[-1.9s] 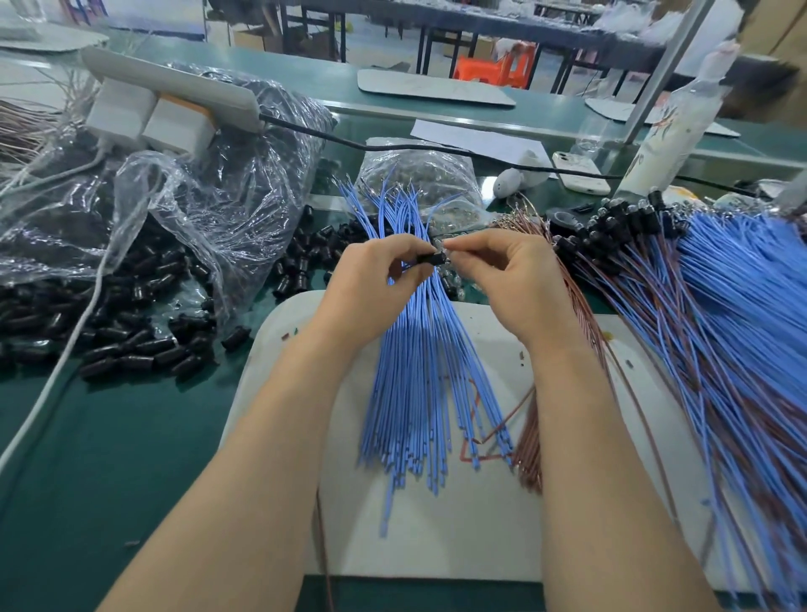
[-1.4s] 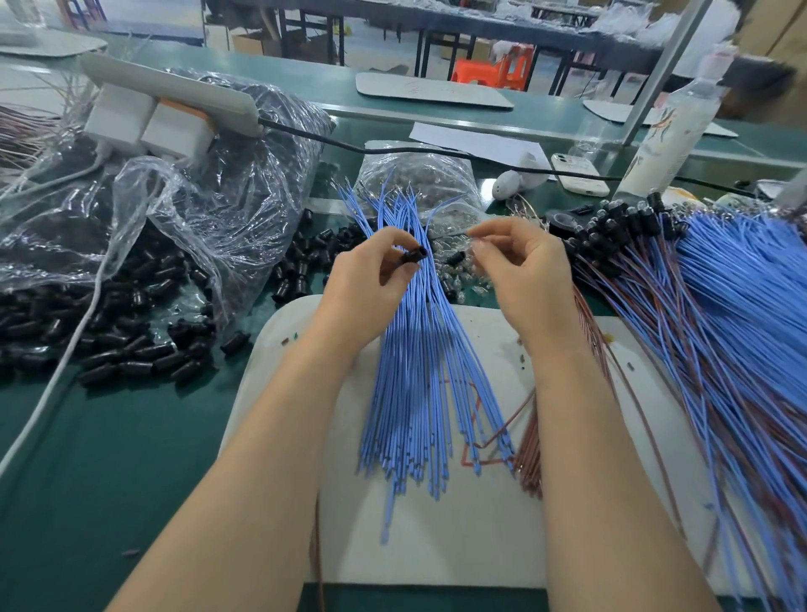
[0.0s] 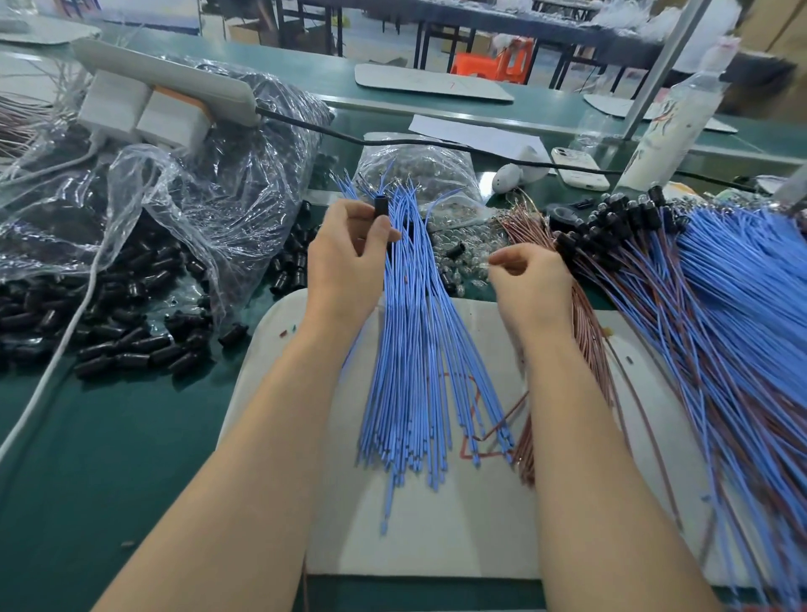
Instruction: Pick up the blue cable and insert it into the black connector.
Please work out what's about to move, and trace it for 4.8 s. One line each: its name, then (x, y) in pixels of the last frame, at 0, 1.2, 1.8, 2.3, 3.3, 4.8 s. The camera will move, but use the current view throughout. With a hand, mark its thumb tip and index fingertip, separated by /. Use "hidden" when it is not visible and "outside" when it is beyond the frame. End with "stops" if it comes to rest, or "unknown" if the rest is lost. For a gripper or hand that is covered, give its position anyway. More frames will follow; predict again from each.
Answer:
black connector with blue and brown leads: (381, 206) (378, 202) (380, 204) (381, 206) (414, 236) (403, 228)
left hand: (381, 215)/(377, 212) (378, 211)/(380, 214) (379, 212)/(383, 216) (380, 213)/(382, 215) (411, 248)/(410, 241) (401, 236)/(403, 239)
right hand: (499, 264)/(487, 255) (454, 275)/(439, 270) (462, 271)/(450, 263) (458, 272)/(439, 252) (459, 223)/(447, 221) (450, 211)/(430, 205)

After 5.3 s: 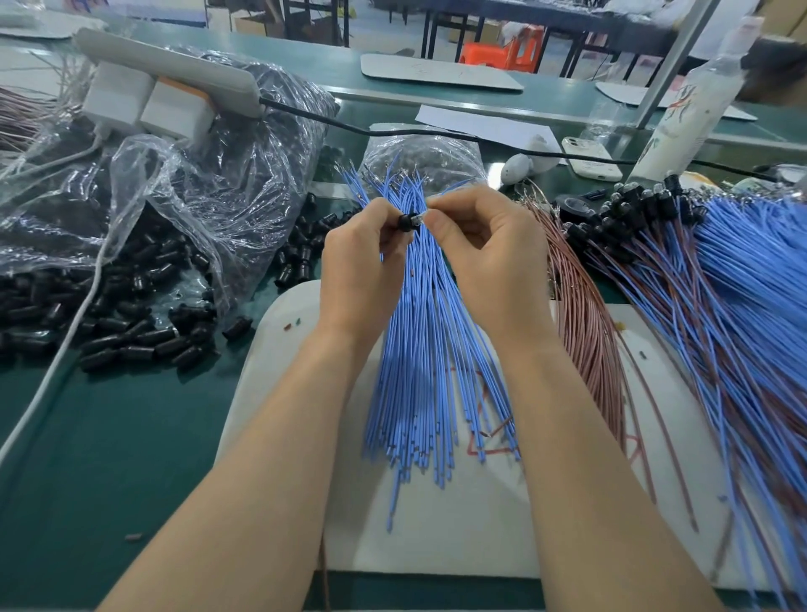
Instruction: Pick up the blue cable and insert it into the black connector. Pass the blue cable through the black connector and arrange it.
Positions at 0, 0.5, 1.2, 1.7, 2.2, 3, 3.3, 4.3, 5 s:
black connector with blue and brown leads: (407, 222) (436, 239) (439, 252) (421, 238) (400, 219) (421, 230) (438, 234) (439, 243) (438, 220)
small clear bulb: (420, 217) (450, 236) hidden hidden (441, 221) (435, 228) (454, 232) (455, 237) hidden
left hand: (403, 228)/(404, 236) (431, 249)/(434, 232) (436, 257)/(438, 251) (420, 243)/(432, 234) (403, 231)/(405, 216) (410, 239)/(428, 216) (435, 242)/(439, 220) (437, 248)/(440, 237) (439, 228)/(444, 220)
right hand: (430, 213)/(427, 208) (451, 225)/(450, 228) (455, 241)/(455, 244) (434, 225)/(435, 227) (450, 217)/(441, 212) (444, 224)/(435, 222) (460, 225)/(454, 213) (461, 227)/(456, 230) (454, 210)/(434, 215)

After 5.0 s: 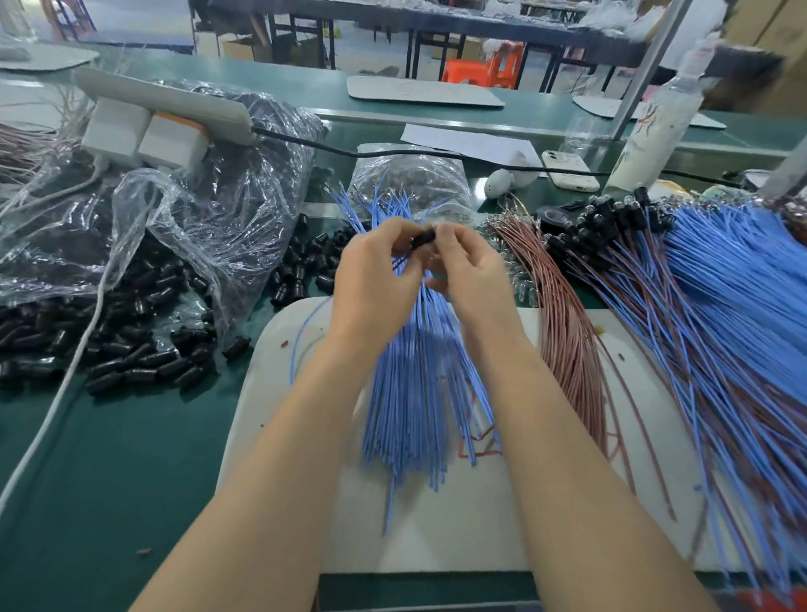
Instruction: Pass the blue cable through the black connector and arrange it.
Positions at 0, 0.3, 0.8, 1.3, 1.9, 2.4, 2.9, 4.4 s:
black connector with blue and brown leads: (424, 237) outside (664, 233) hidden hidden hidden hidden hidden
left hand: (425, 245)/(429, 237) outside (694, 291)/(658, 301) (563, 169)/(565, 192) (270, 177)/(272, 174) (330, 207)/(334, 206) (380, 214)/(396, 223) (360, 235)/(368, 258)
right hand: (438, 227)/(420, 233) (508, 176)/(461, 210) (721, 341)/(710, 334) (568, 224)/(572, 212) (362, 261)/(349, 241) (364, 261)/(360, 252) (385, 220)/(388, 213) (424, 273)/(427, 294)

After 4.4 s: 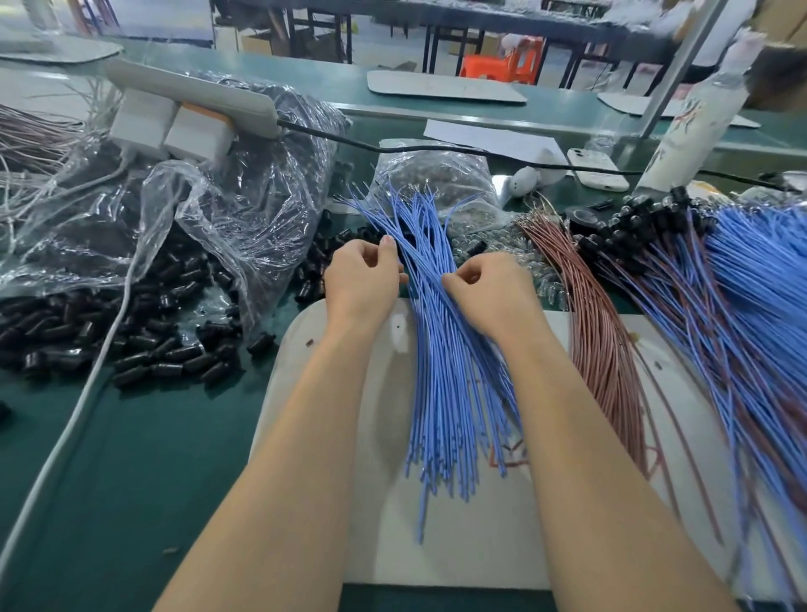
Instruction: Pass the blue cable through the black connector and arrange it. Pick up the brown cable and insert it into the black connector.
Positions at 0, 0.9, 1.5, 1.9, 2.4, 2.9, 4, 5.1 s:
black connector: hidden hidden hidden (437, 260) (433, 248) (429, 237) (435, 250) (450, 252)
blue cable: hidden hidden (505, 220) (545, 221) (568, 226) (545, 217) (527, 226) (530, 218)
left hand: (385, 232)/(392, 256) (364, 226)/(377, 248) (381, 222)/(397, 241) (432, 233)/(440, 263) (406, 239)/(407, 246) (435, 245)/(437, 236) (437, 258)/(440, 244) (451, 261)/(451, 246)
right hand: (449, 273)/(452, 295) (414, 287)/(422, 291) (496, 207)/(488, 198) (507, 223)/(505, 221) (519, 225)/(519, 225) (505, 235)/(504, 214) (532, 216)/(517, 210) (536, 207)/(513, 215)

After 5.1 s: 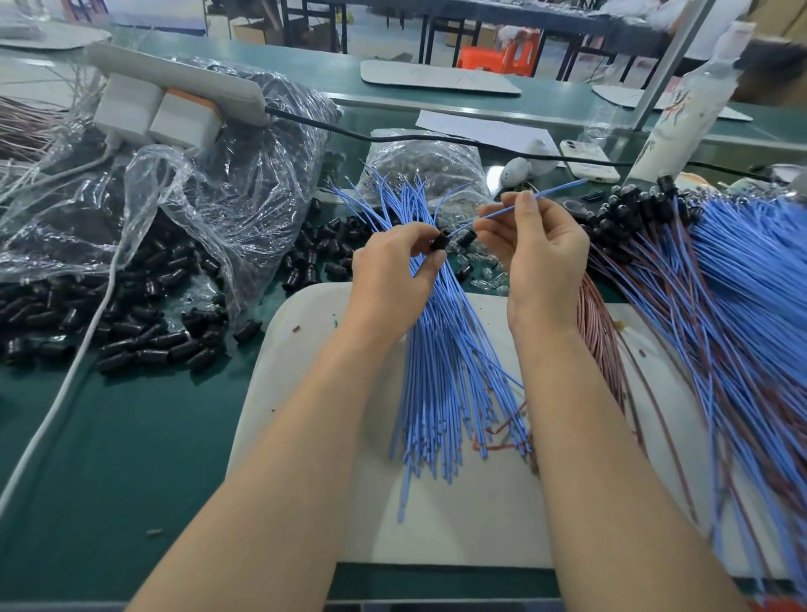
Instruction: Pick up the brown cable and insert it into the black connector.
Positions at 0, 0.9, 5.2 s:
black connector: (439, 241) (446, 246) (385, 211)
blue cable: (517, 206) (507, 205) (405, 451)
left hand: (439, 249)/(439, 235) (444, 249)/(448, 237) (383, 217)/(392, 225)
right hand: (523, 195)/(500, 203) (468, 215)/(469, 224) (436, 242)/(431, 266)

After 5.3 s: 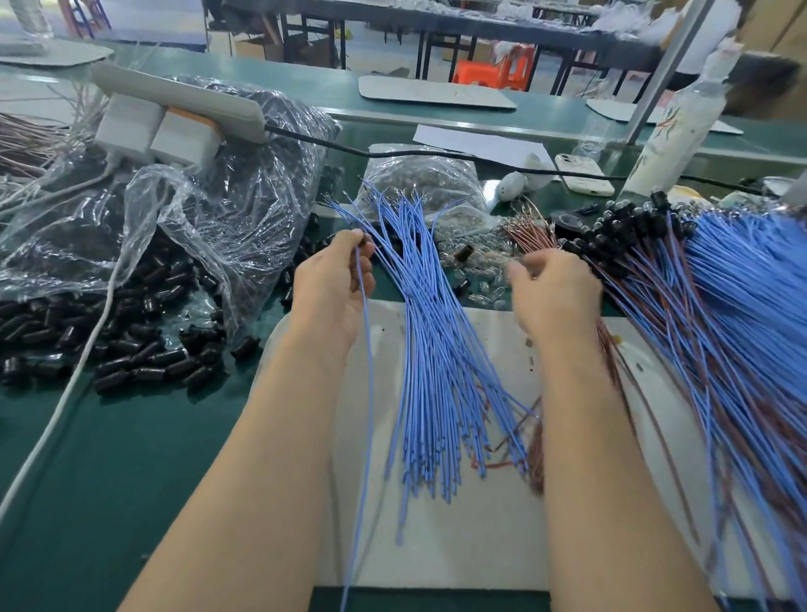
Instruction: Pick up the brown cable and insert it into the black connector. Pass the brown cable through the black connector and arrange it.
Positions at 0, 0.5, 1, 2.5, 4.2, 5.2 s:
black connector: (362, 237) (388, 239) (440, 228) (456, 259) (398, 231) (406, 227)
blue cable: (368, 423) (377, 412) (398, 421) (352, 441) (379, 401) (373, 414)
brown cable: hidden hidden (492, 348) (574, 214) (377, 425) (385, 420)
left hand: (366, 237)/(376, 244) (385, 238)/(395, 245) (434, 239)/(447, 237) (444, 272)/(450, 267) (402, 243)/(418, 251) (406, 235)/(413, 234)
right hand: (511, 256)/(521, 257) (554, 274)/(553, 278) (457, 250)/(459, 253) (528, 221)/(517, 225) (394, 256)/(398, 265) (399, 292)/(400, 313)

